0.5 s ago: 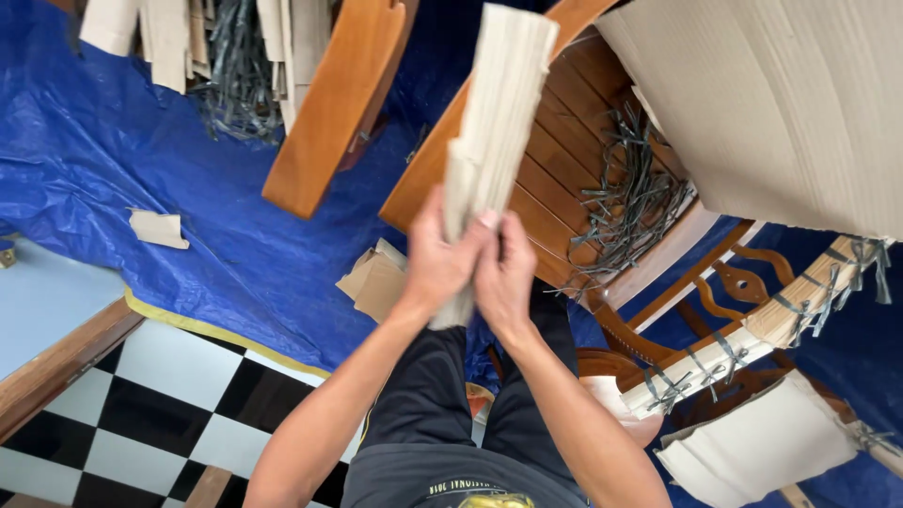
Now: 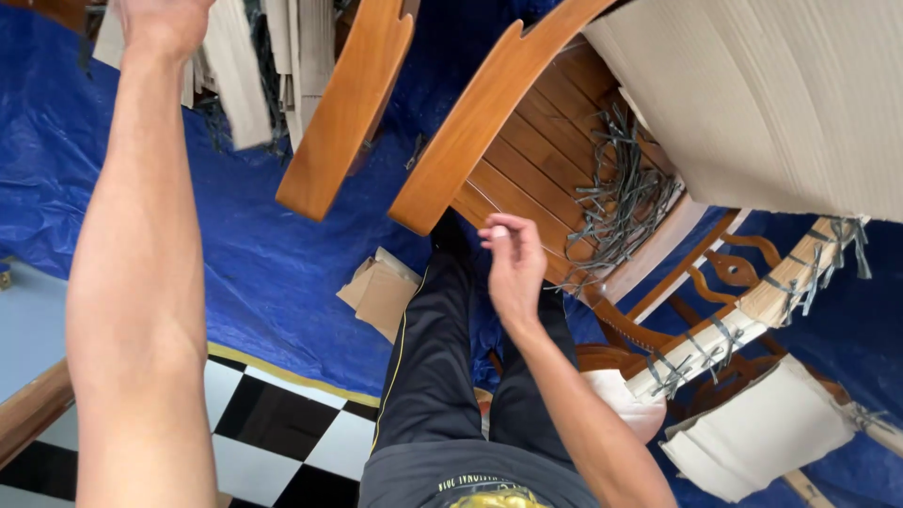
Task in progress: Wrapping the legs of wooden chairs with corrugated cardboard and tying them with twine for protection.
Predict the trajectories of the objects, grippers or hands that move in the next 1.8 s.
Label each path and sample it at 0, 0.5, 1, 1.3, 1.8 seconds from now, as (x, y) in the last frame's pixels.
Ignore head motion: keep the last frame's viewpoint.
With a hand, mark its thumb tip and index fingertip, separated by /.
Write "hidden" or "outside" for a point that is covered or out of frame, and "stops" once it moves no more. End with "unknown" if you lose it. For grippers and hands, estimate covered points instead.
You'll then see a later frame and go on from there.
folded corrugated cardboard strip: (377, 85) (276, 9) stops
bunch of dark grey twine: (622, 195) (615, 174) (621, 169) (596, 148) (616, 180)
right hand: (500, 229)/(495, 220) (598, 221)/(624, 227) (584, 188)/(633, 186) (561, 180)/(598, 163) (601, 284)/(644, 275)

